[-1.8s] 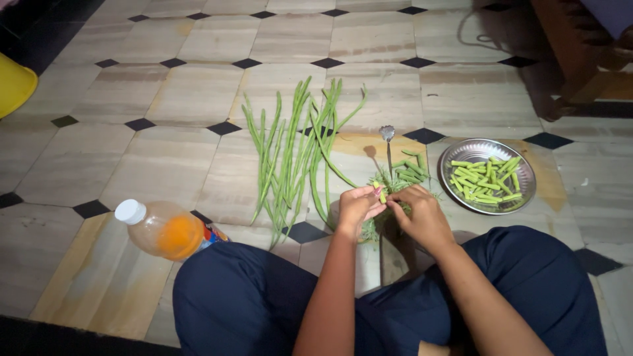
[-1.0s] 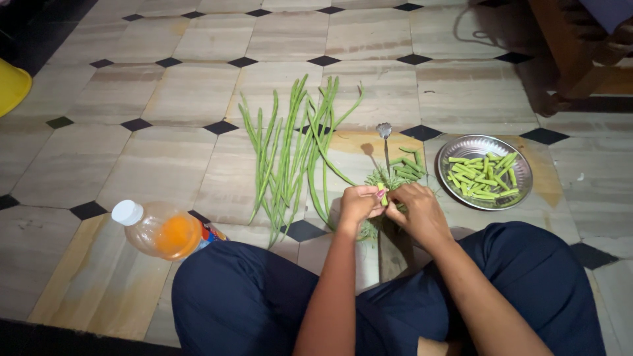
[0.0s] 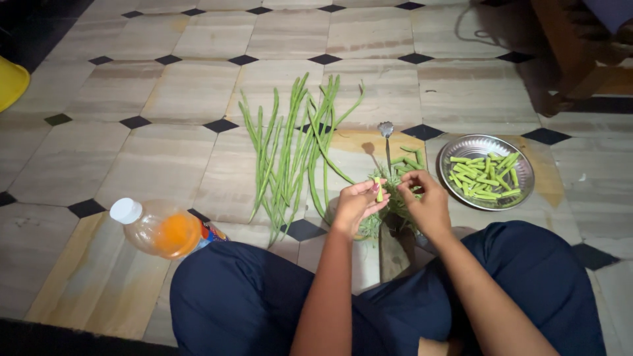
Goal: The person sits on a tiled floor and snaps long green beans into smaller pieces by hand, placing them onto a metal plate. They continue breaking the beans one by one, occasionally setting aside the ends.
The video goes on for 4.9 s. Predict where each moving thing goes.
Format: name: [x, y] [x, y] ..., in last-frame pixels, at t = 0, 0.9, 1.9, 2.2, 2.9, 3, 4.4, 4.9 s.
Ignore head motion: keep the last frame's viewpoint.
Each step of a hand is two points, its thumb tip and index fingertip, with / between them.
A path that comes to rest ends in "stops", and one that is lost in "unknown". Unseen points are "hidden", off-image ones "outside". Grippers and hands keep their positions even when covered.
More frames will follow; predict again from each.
left hand: [378, 190]/[383, 183] [377, 188]/[378, 181] [380, 189]/[382, 181] [378, 191]/[380, 182] [377, 190]/[377, 182] [378, 191]/[378, 183] [386, 202]/[391, 194] [379, 203]/[385, 184]
right hand: [401, 188]/[405, 179] [392, 197]/[390, 190] [388, 201]/[391, 193] [389, 200]/[394, 192] [389, 203]/[390, 196] [389, 202]/[390, 195] [399, 195]/[403, 190] [414, 185]/[417, 174]

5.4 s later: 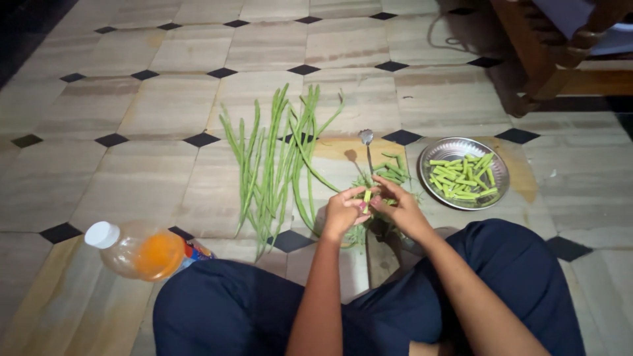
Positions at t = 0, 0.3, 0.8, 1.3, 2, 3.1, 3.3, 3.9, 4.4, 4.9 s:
short peeled green bean piece: [367, 202] [379, 196] [380, 203] hidden hidden hidden hidden hidden hidden hidden
short green bean piece: hidden hidden hidden hidden hidden [367, 187] [375, 191] [371, 198] [371, 200] [372, 205]
left hand: [362, 208]/[364, 188] [369, 199]/[370, 183] [347, 197]/[350, 186] [349, 199]/[353, 189] [350, 202]/[356, 188] [361, 188]/[361, 182] [366, 193]/[370, 183] [367, 193]/[370, 185] [369, 195]/[372, 187] [370, 197]/[372, 192]
right hand: [375, 202]/[374, 177] [390, 206]/[384, 199] [414, 197]/[415, 185] [384, 210]/[384, 206] [454, 170]/[440, 168] [374, 196]/[371, 194] [382, 201]/[380, 198] [378, 191]/[380, 184] stops

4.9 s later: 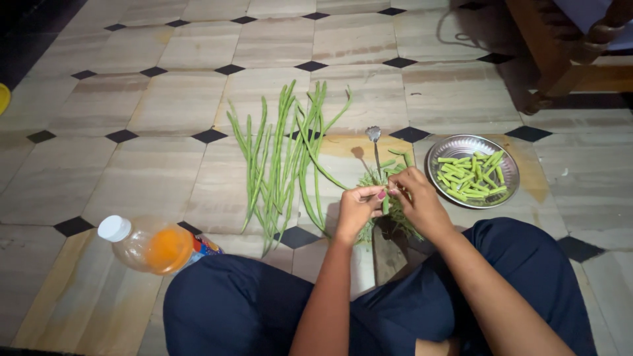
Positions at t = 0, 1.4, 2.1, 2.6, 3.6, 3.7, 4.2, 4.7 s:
short green bean piece: [386, 202] [382, 198] [382, 204] [369, 194] [381, 203] [381, 203] [372, 197] [346, 187]
left hand: [382, 194]/[385, 189] [376, 196]/[380, 186] [381, 198]/[382, 193] [363, 194]/[364, 187] [378, 196]/[381, 193] [379, 197]/[380, 194] [366, 196]/[369, 190] [339, 185]/[341, 178]
right hand: [392, 191]/[391, 183] [389, 193]/[391, 182] [388, 196]/[391, 189] [390, 204]/[385, 195] [386, 195]/[389, 187] [386, 194]/[389, 188] [387, 207]/[381, 199] [396, 199]/[392, 191]

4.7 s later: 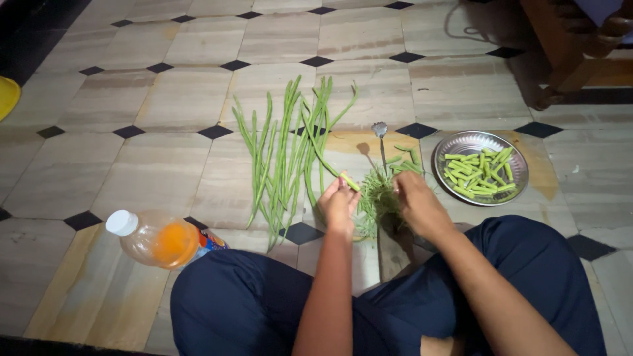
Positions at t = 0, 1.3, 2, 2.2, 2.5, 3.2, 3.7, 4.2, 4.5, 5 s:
short green bean piece: [350, 182] [384, 196] [374, 156] [369, 148] [359, 137] [352, 144] [378, 161] [389, 178] [389, 188] [389, 191]
left hand: [343, 179]/[345, 173] [383, 189]/[384, 184] [372, 146]/[375, 145] [368, 137]/[371, 138] [357, 128]/[358, 126] [346, 135]/[348, 134] [372, 154]/[373, 149] [386, 172]/[388, 170] [389, 182]/[391, 182] [393, 183]/[394, 186]
right hand: [400, 194]/[397, 186] [392, 187]/[395, 179] [383, 148]/[382, 140] [376, 142]/[377, 136] [366, 129]/[368, 122] [374, 153]/[369, 148] [408, 154]/[402, 147] [395, 167]/[398, 161] [396, 177]/[398, 169] [401, 183]/[398, 176]

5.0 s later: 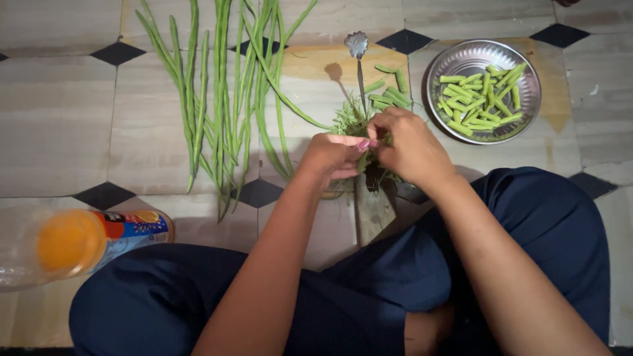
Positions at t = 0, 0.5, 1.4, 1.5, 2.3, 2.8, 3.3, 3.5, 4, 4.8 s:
short green bean piece: [364, 158] [365, 153] [339, 131] [344, 134] [341, 130] [355, 136] [347, 133] [352, 138] [361, 144] [364, 149]
left hand: [368, 144]/[370, 146] [367, 137]/[370, 141] [332, 125]/[337, 120] [339, 126]/[344, 123] [333, 119]/[337, 118] [353, 126]/[355, 124] [343, 120]/[354, 118] [350, 123]/[359, 123] [361, 131]/[368, 135] [363, 138]/[372, 140]
right hand: [380, 150]/[377, 140] [385, 146]/[377, 134] [397, 157]/[389, 149] [391, 149]/[386, 140] [373, 186]/[366, 187] [367, 149]/[365, 145] [379, 171]/[363, 159] [383, 150]/[381, 146] [374, 136]/[380, 124] [377, 141]/[373, 126]

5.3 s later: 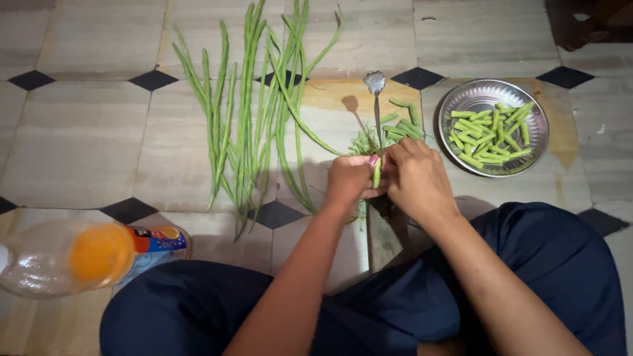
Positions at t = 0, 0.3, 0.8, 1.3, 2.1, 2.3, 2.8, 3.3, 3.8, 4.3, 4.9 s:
short green bean piece: [377, 172] [362, 160] [367, 159] [373, 160] [373, 159] [374, 161] [385, 172] [381, 175] [382, 179] [381, 181] [378, 187]
left hand: [375, 157]/[385, 162] [354, 147]/[366, 146] [362, 145]/[373, 144] [371, 155]/[372, 144] [372, 155]/[371, 148] [374, 154]/[375, 149] [386, 163]/[388, 158] [381, 170]/[390, 163] [383, 174]/[389, 169] [382, 175]/[389, 174] [380, 178]/[386, 178]
right hand: [393, 172]/[390, 161] [391, 180]/[385, 173] [409, 169]/[402, 154] [383, 175]/[383, 166] [381, 176]/[387, 169] [381, 177]/[386, 168] [404, 160]/[411, 150] [418, 158]/[417, 149] [400, 169]/[394, 159] [401, 171]/[393, 165] [402, 175]/[392, 169]

